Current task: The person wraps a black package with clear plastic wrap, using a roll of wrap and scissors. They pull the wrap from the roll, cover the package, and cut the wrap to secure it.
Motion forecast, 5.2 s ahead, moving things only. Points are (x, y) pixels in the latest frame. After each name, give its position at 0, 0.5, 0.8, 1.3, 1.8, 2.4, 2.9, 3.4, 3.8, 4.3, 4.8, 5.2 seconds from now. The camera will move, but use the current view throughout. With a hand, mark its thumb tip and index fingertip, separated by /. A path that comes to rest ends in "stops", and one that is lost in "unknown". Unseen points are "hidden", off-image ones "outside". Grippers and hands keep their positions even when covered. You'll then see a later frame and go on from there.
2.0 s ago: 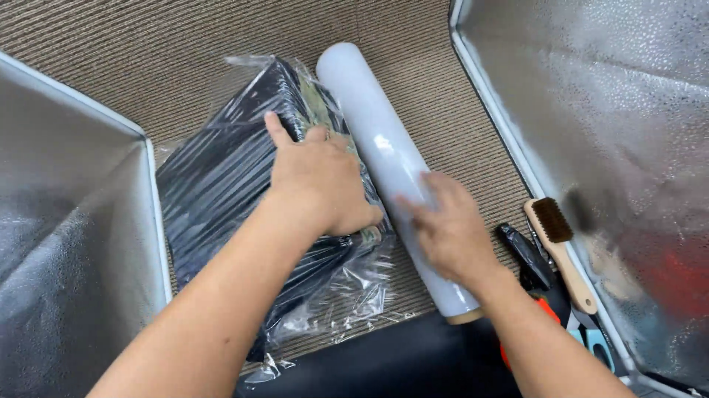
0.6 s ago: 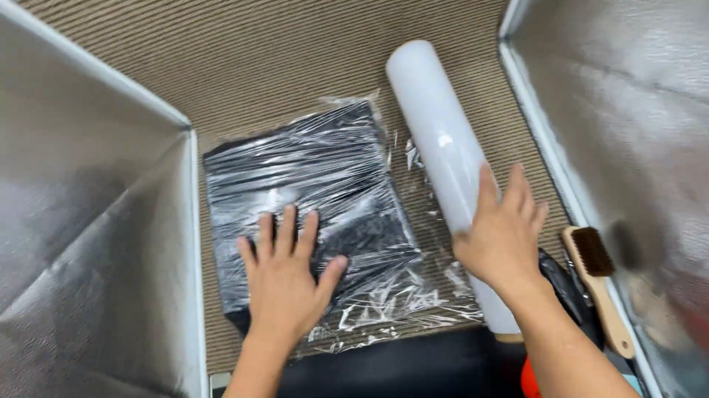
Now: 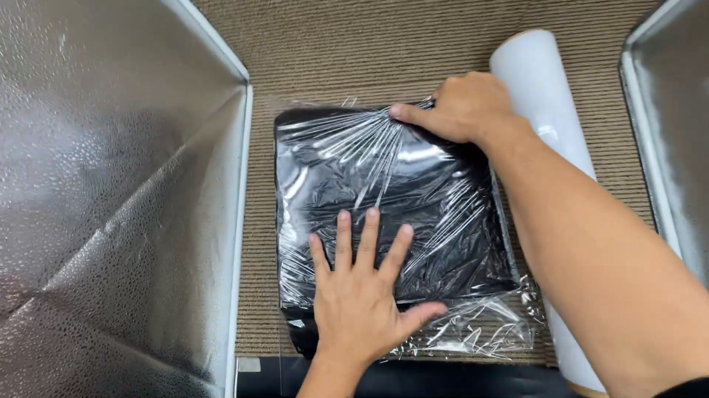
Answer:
black package: (393, 210) (389, 213) (387, 211) (375, 208) (376, 213) (381, 207) (379, 204) (388, 209) (395, 216) (386, 211) (419, 216) (411, 241)
roll of clear plastic wrap: (556, 193) (556, 193) (556, 193) (556, 193) (556, 193) (556, 193) (556, 193) (556, 193) (556, 193) (552, 203) (569, 201) (575, 206)
left hand: (444, 307)/(407, 225) (442, 318)/(413, 231) (438, 309)/(412, 229) (419, 293)/(402, 225) (373, 338)/(374, 312) (335, 316)/(342, 319) (451, 373)/(397, 312) (473, 308)/(449, 233) (499, 283)/(454, 216) (517, 266)/(520, 206) (488, 288)/(484, 237) (482, 334)/(485, 310)
right hand: (387, 111)/(453, 133) (390, 112)/(433, 102) (407, 187)/(429, 120) (422, 304)/(452, 208) (430, 289)/(455, 208) (436, 290)/(456, 207) (438, 283)/(466, 232) (457, 281)/(509, 236) (440, 334)/(472, 290) (542, 261)/(621, 206) (568, 261)/(623, 213) (575, 264)/(621, 217)

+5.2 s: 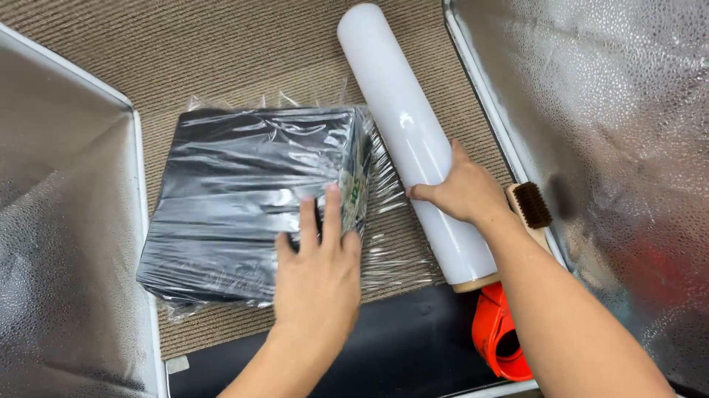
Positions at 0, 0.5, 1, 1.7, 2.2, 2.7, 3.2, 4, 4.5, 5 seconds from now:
black package: (257, 205) (266, 207) (271, 225) (158, 196) (94, 227) (76, 227) (56, 271) hidden hidden (61, 232)
roll of clear plastic wrap: (415, 146) (415, 146) (412, 146) (389, 172) (313, 204) (345, 194) (315, 194) (346, 190) (350, 196) (354, 188)
left hand: (342, 270)/(341, 249) (337, 333)/(341, 267) (182, 261)/(229, 239) (57, 245)/(63, 215) outside outside outside unknown
right hand: (411, 192)/(449, 146) (414, 191)/(442, 151) (358, 169)/(365, 153) (378, 167)/(401, 126) (290, 192)/(296, 152) (328, 195)/(333, 139) (286, 189)/(304, 125) (341, 189)/(352, 143) (360, 190)/(363, 159) (363, 186)/(348, 163)

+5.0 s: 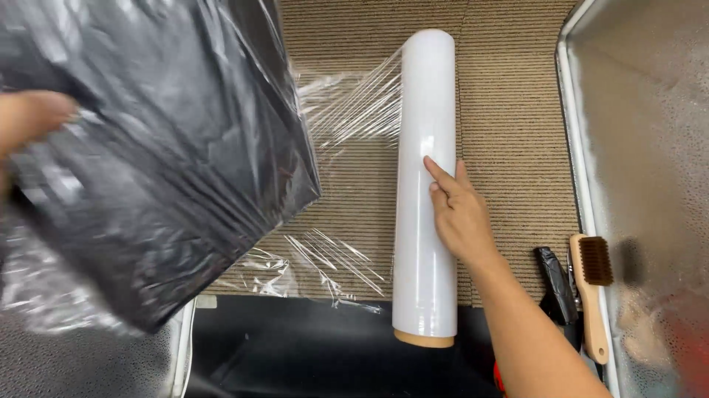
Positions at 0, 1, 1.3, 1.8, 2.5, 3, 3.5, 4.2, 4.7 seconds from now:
black package: (150, 144) (290, 98) (367, 91) (400, 97) (314, 172) (316, 168) (319, 177) (336, 172) (339, 175)
roll of clear plastic wrap: (427, 186) (463, 184) (491, 188) (501, 194) (445, 199) (447, 199) (451, 191) (457, 190) (459, 193)
left hand: (99, 109)/(115, 121) (401, 32)/outside (474, 57)/(465, 4) (492, 99)/(511, 11) (391, 119)/(396, 89) (403, 146)/(410, 121) (439, 100)/(439, 61) (275, 151)/(266, 106) (269, 178)/(267, 171)
right hand: (438, 186)/(427, 160) (455, 207)/(501, 169) (488, 199)/(511, 169) (482, 196)/(533, 186) (434, 218)/(476, 181) (442, 219)/(483, 182) (463, 183)/(477, 146) (420, 169)/(429, 160) (436, 160)/(434, 156)

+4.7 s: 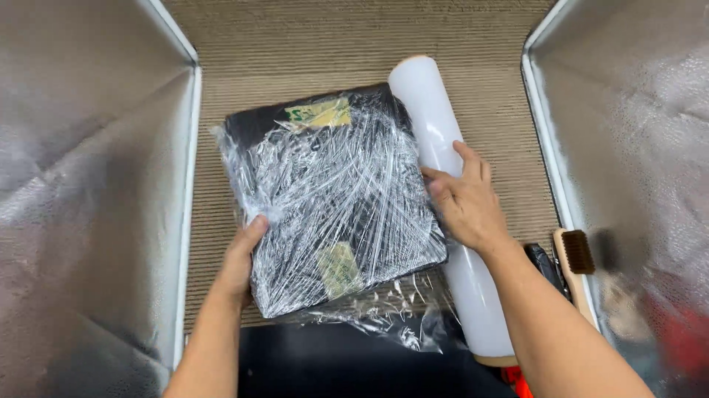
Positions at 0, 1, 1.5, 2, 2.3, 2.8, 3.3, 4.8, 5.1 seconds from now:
black package: (335, 199) (291, 188) (232, 155) (336, 135) (364, 140) (356, 133) (372, 152) (338, 172) (350, 165)
roll of clear plastic wrap: (454, 208) (481, 199) (373, 201) (412, 216) (435, 251) (447, 198) (485, 286) (479, 197) (498, 189)
left hand: (260, 209)/(253, 198) (216, 207)/(207, 190) (250, 156)/(151, 74) (436, 122)/(381, 108) (442, 128)/(408, 83) (425, 118)/(407, 67) (468, 175)/(473, 114) (424, 180)/(433, 152) (471, 125)/(470, 82)
right hand: (432, 178)/(424, 171) (455, 201)/(497, 157) (350, 194)/(352, 160) (396, 212)/(402, 164) (428, 179)/(436, 178) (423, 158)/(444, 117) (449, 119)/(447, 118) (477, 163)/(485, 131) (500, 164)/(515, 143)

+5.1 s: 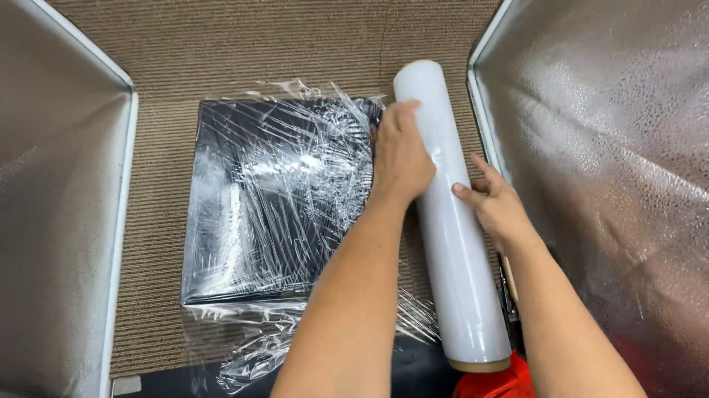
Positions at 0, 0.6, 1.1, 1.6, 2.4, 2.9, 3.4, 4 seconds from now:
black package: (282, 199) (297, 201) (279, 209) (204, 226) (191, 228) stops
roll of clear plastic wrap: (450, 212) (451, 209) (456, 209) (397, 212) (406, 204) (402, 195) stops
left hand: (418, 150)/(414, 108) (389, 138)/(383, 121) (359, 140)/(361, 124) (295, 152)/(319, 95) (400, 256)/(400, 229) (469, 368)/(485, 343) (435, 307)/(438, 291) (372, 271)/(393, 260)
right hand: (449, 188)/(466, 166) (386, 190)/(395, 168) (428, 238)/(443, 189) (378, 234)/(399, 181) outside/(551, 383) outside/(545, 379) outside outside

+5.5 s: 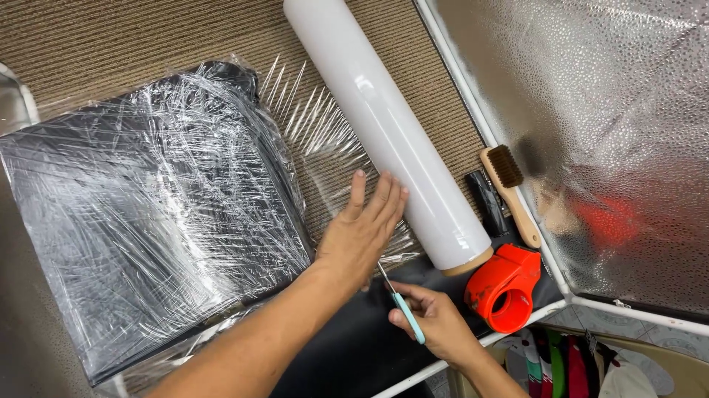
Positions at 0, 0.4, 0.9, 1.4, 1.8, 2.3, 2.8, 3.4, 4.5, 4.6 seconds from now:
light blue scissors: (399, 301) (396, 285) (389, 280) (364, 249) (330, 178) (293, 89) (275, 69) (264, 50) (294, 35) (291, 35)
left hand: (372, 276)/(407, 192) (383, 274)/(395, 213) (363, 277)/(360, 266) (352, 285)/(352, 279) (353, 289)/(354, 283) (364, 294)/(367, 284) (363, 298)/(365, 287) (363, 291)/(360, 306) (379, 282)/(371, 272) (380, 281)/(370, 277)
right hand: (390, 312)/(387, 283) (379, 284)/(372, 272) (384, 292)/(377, 278) (352, 259)/(352, 239) (314, 180)/(322, 176) (275, 91)/(299, 104) (257, 70)/(283, 85) (242, 56)/(270, 76) (280, 39)/(302, 60) (275, 40)/(297, 55)

